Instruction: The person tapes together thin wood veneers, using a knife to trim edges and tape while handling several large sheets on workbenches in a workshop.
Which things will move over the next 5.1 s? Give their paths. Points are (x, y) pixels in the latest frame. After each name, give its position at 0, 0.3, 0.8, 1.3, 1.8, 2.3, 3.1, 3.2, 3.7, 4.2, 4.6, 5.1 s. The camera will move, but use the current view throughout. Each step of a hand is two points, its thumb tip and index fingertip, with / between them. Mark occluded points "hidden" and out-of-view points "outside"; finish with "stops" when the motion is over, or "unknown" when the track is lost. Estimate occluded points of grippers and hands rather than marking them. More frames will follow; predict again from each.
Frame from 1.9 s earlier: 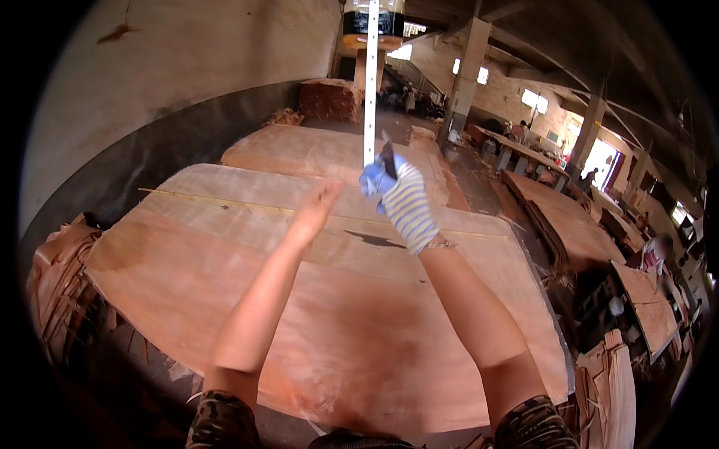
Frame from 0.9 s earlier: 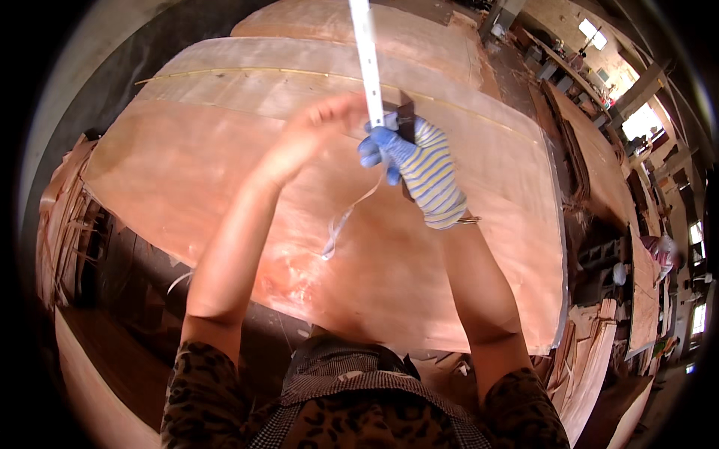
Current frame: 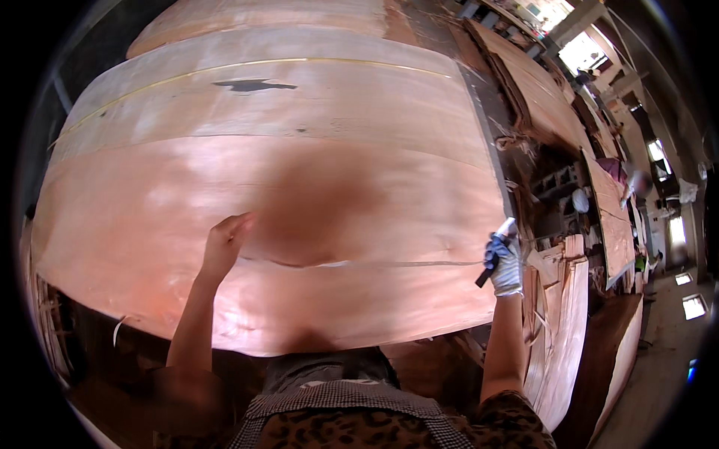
dark flat knife: (489, 269) (519, 219) (486, 188) (458, 180) (437, 155) (445, 235) (217, 377) (185, 358) (148, 305) (156, 316) (222, 283) (208, 134)
white perforated tape strip: (371, 264) (442, 244) (459, 249) (456, 244) (455, 238) (418, 241) (274, 365) (227, 373) (143, 309) (160, 318) (185, 328) (200, 217)
large pink veneer sheet: (281, 236) (281, 236) (281, 236) (281, 236) (281, 236) (281, 236) (227, 217) (169, 253) stops
left hand: (250, 223)/(253, 216) (342, 217)/(342, 211) (474, 185)/(479, 176) (438, 166)/(441, 157) (413, 169)/(410, 160) (255, 311)/(259, 295) (133, 315)/(135, 315) (136, 316)/(138, 315) (137, 318)/(132, 315) (141, 330)/(139, 314) (128, 293)/(128, 276) (172, 161)/(171, 141)
right hand: (498, 241)/(496, 237) (517, 212)/(516, 210) (480, 186)/(480, 187) (463, 180)/(460, 181) (433, 160)/(434, 159) (443, 238)/(441, 239) (212, 377)/(211, 375) (181, 361)/(182, 360) (144, 314)/(149, 315) (155, 322)/(160, 315) (208, 282)/(218, 282) (197, 138)/(203, 143)

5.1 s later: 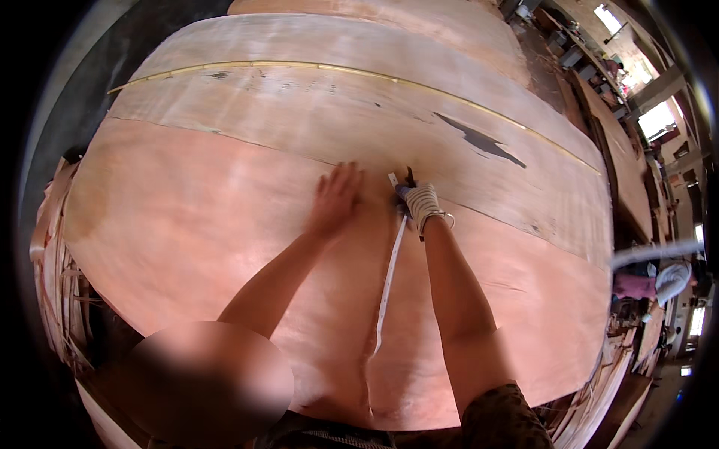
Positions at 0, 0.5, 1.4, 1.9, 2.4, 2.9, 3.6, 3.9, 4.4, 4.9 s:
dark flat knife: (411, 181) (407, 200) (277, 143) (209, 144) (181, 130) (143, 138) (139, 131) (133, 124) (109, 143) (84, 167)
white perforated tape strip: (388, 286) (390, 309) (284, 200) (221, 201) (183, 175) (145, 173) (135, 161) (123, 157) (105, 152) (89, 148)
left hand: (357, 203)/(360, 174) (397, 213)/(404, 201) (249, 159)/(259, 139) (177, 171)/(182, 150) (165, 139)/(173, 124) (120, 144)/(122, 128) (125, 138)/(128, 125) (113, 143)/(116, 132) (106, 131)/(111, 123) (107, 133)/(113, 125)
right hand: (396, 180)/(398, 188) (411, 202)/(412, 207) (278, 148)/(281, 153) (203, 148)/(207, 149) (181, 129)/(186, 127) (137, 141)/(141, 144) (136, 129)/(141, 134) (127, 131)/(135, 131) (119, 126)/(124, 128) (87, 149)/(91, 145)

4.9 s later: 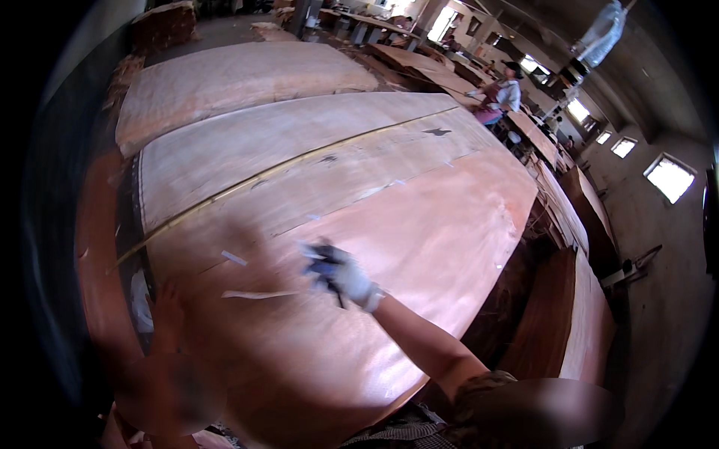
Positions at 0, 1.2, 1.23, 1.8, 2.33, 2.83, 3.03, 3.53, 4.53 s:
dark flat knife: (334, 286) (572, 362) (572, 361) (588, 320) (545, 259) (500, 268) (501, 265) (512, 265) (537, 289)
white perforated tape strip: (264, 294) (568, 352) (567, 351) (574, 342) (551, 294) stops
large pink veneer sheet: (388, 269) (402, 229) (403, 229) (413, 207) (410, 196) (436, 211) (436, 221) (435, 239) (444, 231)
tan veneer sheet with a hole: hidden hidden hidden (554, 280) (554, 280) (493, 254) (497, 262) (503, 280) (539, 284)
left hand: (178, 305)/(177, 291) (402, 360)/(398, 357) (404, 358)/(398, 357) (376, 299)/(365, 302) (385, 315)/(375, 321) (413, 380)/(403, 380) (406, 398)/(396, 399) (415, 405)/(406, 407) (500, 356)/(484, 346)
right hand: (320, 264)/(314, 260) (578, 351)/(575, 352) (576, 350)/(574, 351) (589, 327)/(581, 326) (545, 263)/(540, 261) (499, 251)/(497, 251) (500, 249)/(498, 248) (507, 259)/(507, 260) (534, 289)/(532, 287)

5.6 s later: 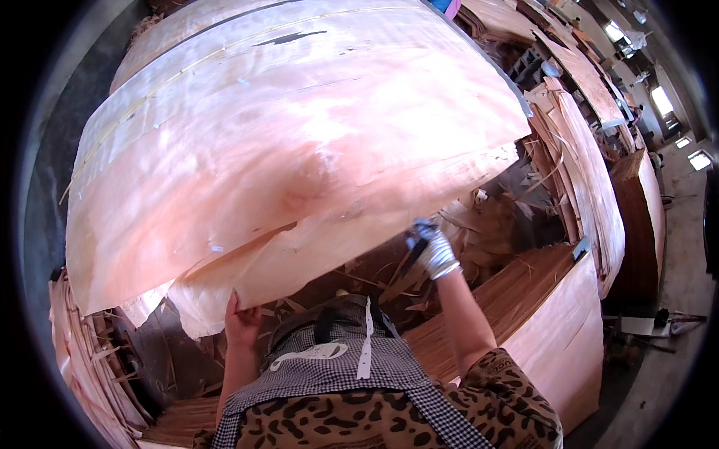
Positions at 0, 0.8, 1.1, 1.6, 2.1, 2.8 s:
dark flat knife: (412, 254) (480, 288) (517, 316) (604, 263) (505, 52) (395, 52)
tan veneer sheet with a hole: (326, 247) (343, 269) (316, 306) (184, 392) (307, 131) (308, 110)
left hand: (231, 295)/(238, 289) (201, 339)/(210, 328) (200, 354)/(208, 340) (133, 354)/(137, 329) (84, 236)/(94, 219) (145, 128)/(145, 131)
right hand: (419, 225)/(420, 222) (481, 256)/(482, 250) (525, 280)/(525, 269) (602, 205)/(597, 199) (455, 29)/(462, 40) (389, 57)/(392, 47)

